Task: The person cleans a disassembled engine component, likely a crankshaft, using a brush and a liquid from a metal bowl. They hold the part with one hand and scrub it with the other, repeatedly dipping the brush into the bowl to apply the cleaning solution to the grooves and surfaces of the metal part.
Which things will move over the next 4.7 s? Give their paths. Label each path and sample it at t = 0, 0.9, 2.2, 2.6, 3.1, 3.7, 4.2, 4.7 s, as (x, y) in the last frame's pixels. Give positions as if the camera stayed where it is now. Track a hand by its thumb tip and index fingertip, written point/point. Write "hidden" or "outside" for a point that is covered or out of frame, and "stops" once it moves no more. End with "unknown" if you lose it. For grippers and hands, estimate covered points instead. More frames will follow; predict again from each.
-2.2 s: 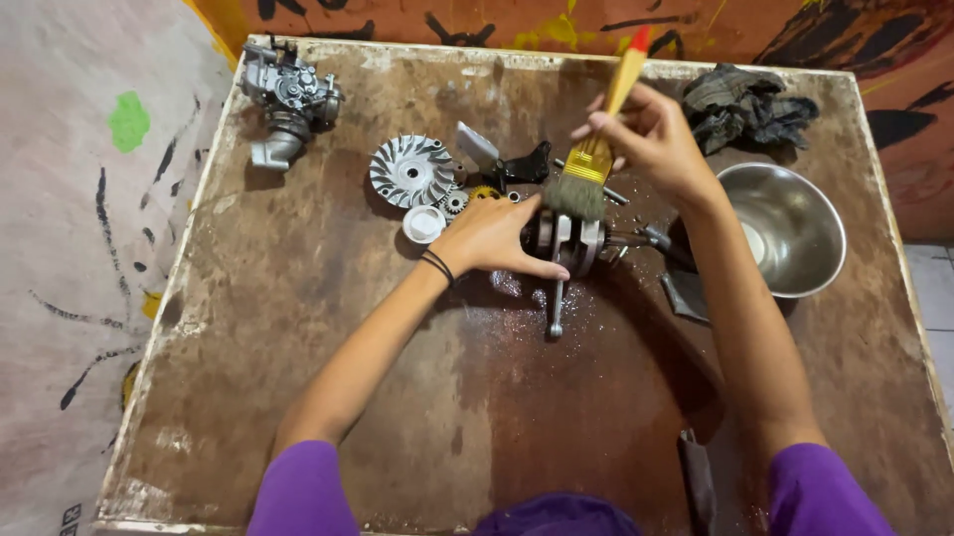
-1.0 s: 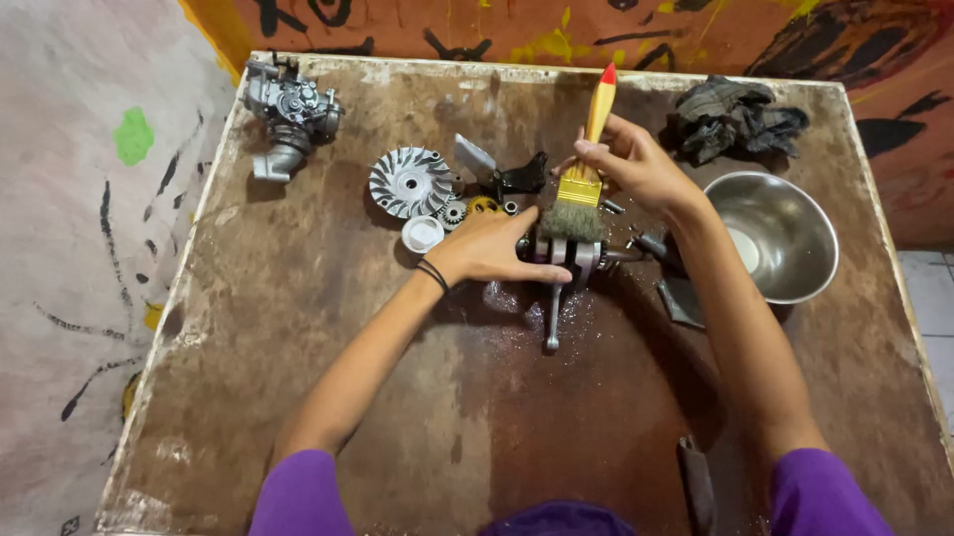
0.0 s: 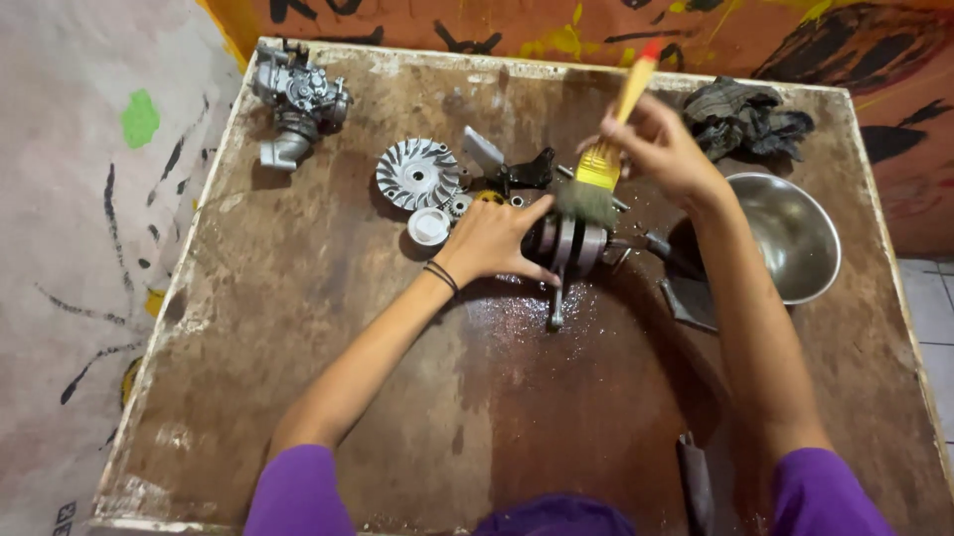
yellow paintbrush with red tip: (608, 140) (602, 135) (599, 149) (590, 181) (606, 145) (596, 170) (607, 141) (590, 178)
metal crankshaft with connecting rod: (571, 246) (574, 249) (570, 254) (570, 261) (570, 253) (565, 263) (569, 250) (569, 265)
left hand: (557, 288)/(547, 199) (560, 297)/(534, 223) (560, 297)/(538, 209) stops
right hand: (606, 124)/(606, 117) (597, 121)/(596, 112) (588, 143)/(587, 139) (585, 167)/(582, 159) (598, 150)/(597, 144) (592, 161)/(590, 154) (603, 133)/(605, 128) (584, 166)/(581, 165)

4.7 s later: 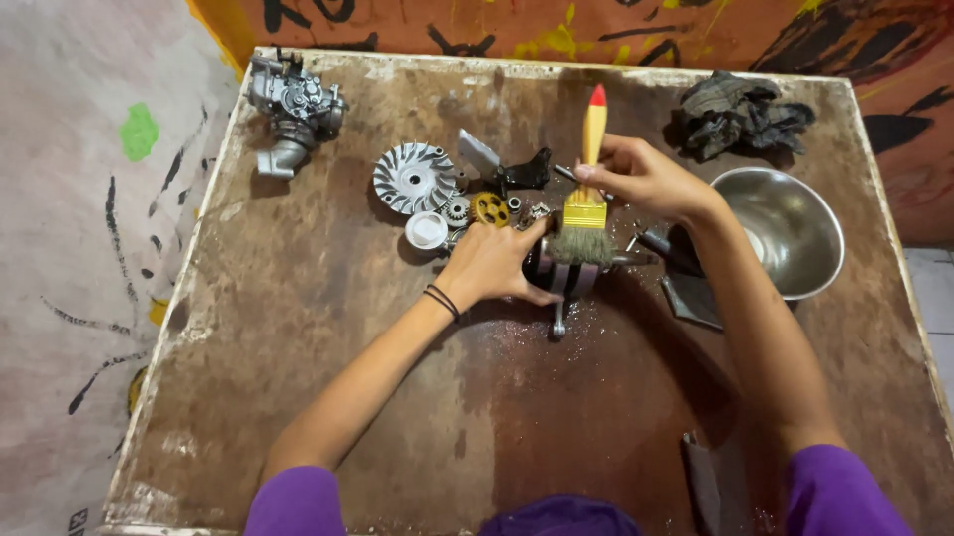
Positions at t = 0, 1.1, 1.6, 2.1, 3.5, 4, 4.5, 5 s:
yellow paintbrush with red tip: (589, 183) (596, 162) (587, 179) (605, 151) (595, 169) (602, 150) (592, 166) (594, 142)
metal crankshaft with connecting rod: (569, 271) (573, 274) (572, 263) (575, 252) (576, 270) (573, 254) (574, 260) (577, 251)
right hand: (582, 171)/(579, 169) (590, 156)/(589, 153) (580, 171)/(577, 164) (596, 150)/(595, 145) (585, 162)/(585, 164) (591, 144)/(594, 138) (583, 154)/(583, 157) (583, 139)/(585, 138)

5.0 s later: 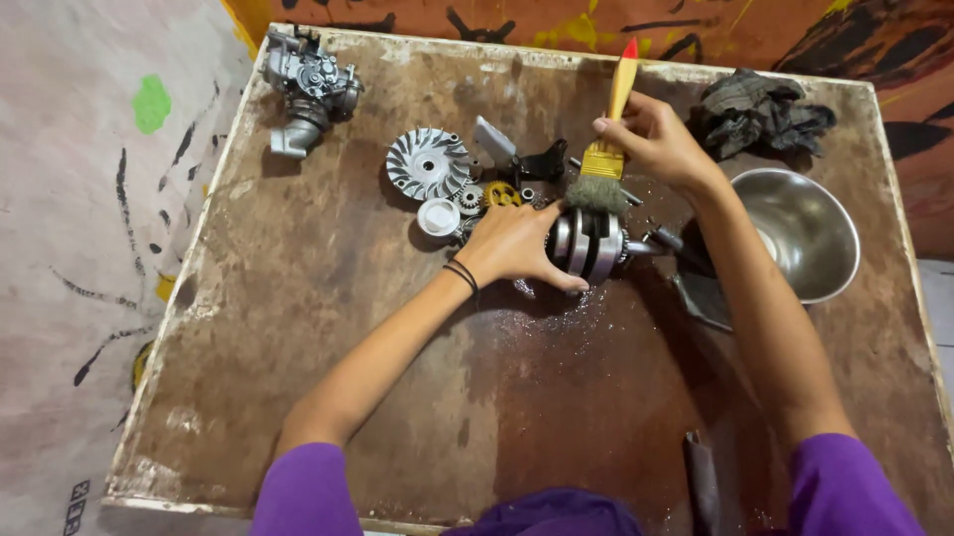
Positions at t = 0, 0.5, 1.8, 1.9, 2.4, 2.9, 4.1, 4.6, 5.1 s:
yellow paintbrush with red tip: (608, 136) (610, 168) (632, 133) (646, 130) (631, 148) (606, 189) (636, 153) (633, 178) (621, 177)
right hand: (597, 132)/(600, 131) (603, 155)/(602, 154) (623, 125)/(671, 72) (630, 120)/(684, 77) (607, 154)/(658, 97) (596, 200)/(595, 180) (619, 139)/(620, 149) (622, 192)/(608, 166) (626, 155)/(614, 170)

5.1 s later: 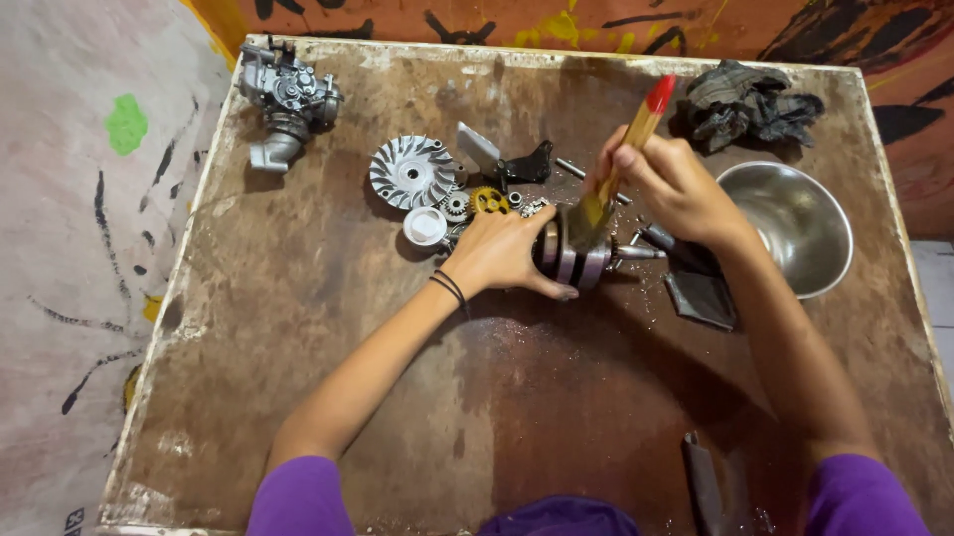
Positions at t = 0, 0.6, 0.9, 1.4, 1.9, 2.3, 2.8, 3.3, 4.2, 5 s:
yellow paintbrush with red tip: (613, 173) (613, 175) (604, 178) (603, 162) (610, 166) (602, 161) (599, 176) (606, 159) (604, 202) (589, 190)
metal crankshaft with connecting rod: (574, 256) (575, 251) (574, 252) (577, 252) (577, 247) (580, 253) (576, 256) (567, 229) (566, 234) (565, 246)
left hand: (569, 302)/(547, 211) (569, 303)/(550, 209) (569, 302)/(551, 210) (570, 302)/(546, 217) (575, 295)/(552, 217) (574, 304)/(551, 221) (573, 303)/(553, 226) (567, 281)/(554, 195) (567, 275)/(540, 208) (565, 292)/(550, 206)
right hand: (616, 150)/(605, 166) (604, 148)/(602, 171) (601, 151)/(605, 150) (594, 128)/(595, 152) (598, 133)/(597, 150) (595, 125)/(597, 149) (586, 148)/(589, 155) (598, 125)/(593, 131) (595, 171)/(592, 180) (585, 157)/(579, 164)

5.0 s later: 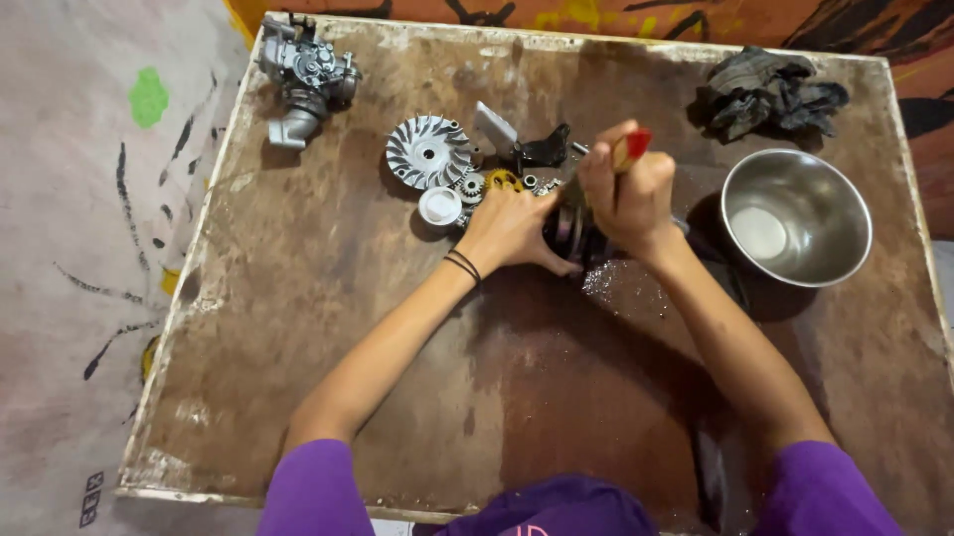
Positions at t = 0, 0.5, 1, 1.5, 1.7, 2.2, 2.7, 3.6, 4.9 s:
yellow paintbrush with red tip: (604, 173) (642, 116) (630, 174) (638, 114) (617, 184) (629, 169) (619, 202) (617, 167) (620, 204)
metal crankshaft with connecting rod: (575, 231) (590, 229) (574, 227) (589, 218) (578, 216) (575, 210) (574, 204) (578, 219) (575, 206)
left hand: (574, 278)/(561, 191) (575, 276)/(568, 182) (577, 273)/(559, 188) (576, 270)/(561, 181) (574, 271)/(558, 189) (581, 264)/(555, 177) (579, 258)/(553, 187) (572, 268)/(557, 191) (572, 263)/(551, 186)
right hand: (601, 138)/(594, 146) (647, 77)/(629, 97) (623, 144)/(616, 154) (643, 77)/(629, 97) (615, 144)/(608, 172) (626, 136)/(619, 143) (612, 166)/(611, 182) (619, 132)/(616, 138) (620, 167)/(613, 180)

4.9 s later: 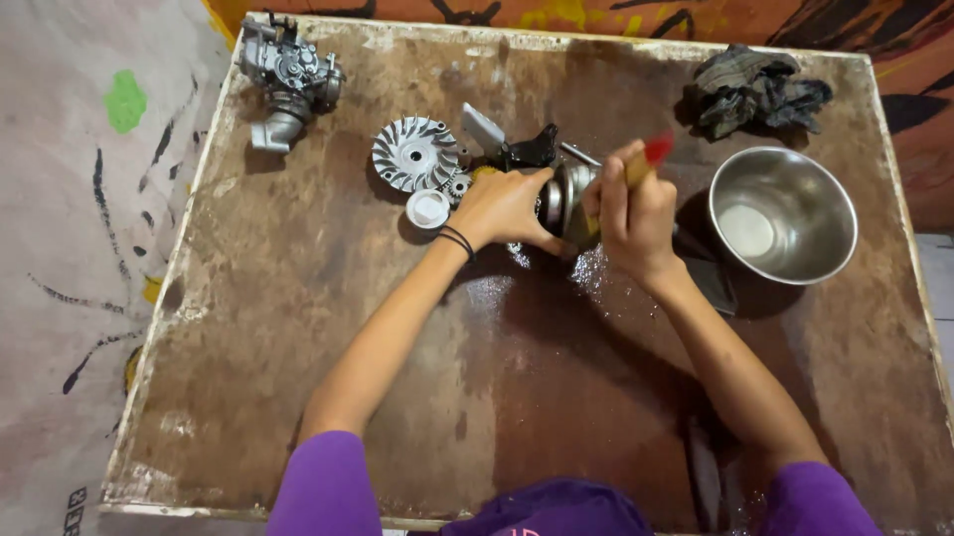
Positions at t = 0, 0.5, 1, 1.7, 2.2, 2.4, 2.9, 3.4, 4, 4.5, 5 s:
yellow paintbrush with red tip: (611, 197) (617, 160) (616, 191) (598, 218) (603, 199) (629, 170) (601, 182) (619, 186) (601, 210) (627, 163) (637, 141)
metal crankshaft with connecting rod: (566, 201) (565, 200) (567, 201) (564, 204) (563, 201) (567, 203) (563, 204) (566, 202) (564, 206) (567, 214) (574, 218)
right hand: (610, 159)/(604, 173) (610, 121)/(604, 130) (616, 155)/(605, 177) (601, 184)/(592, 187) (600, 159)/(592, 179) (628, 130)/(615, 146) (602, 148)/(591, 164) (617, 150)/(604, 165) (603, 173)/(591, 190) (637, 125)/(621, 141) (650, 103)/(629, 122)

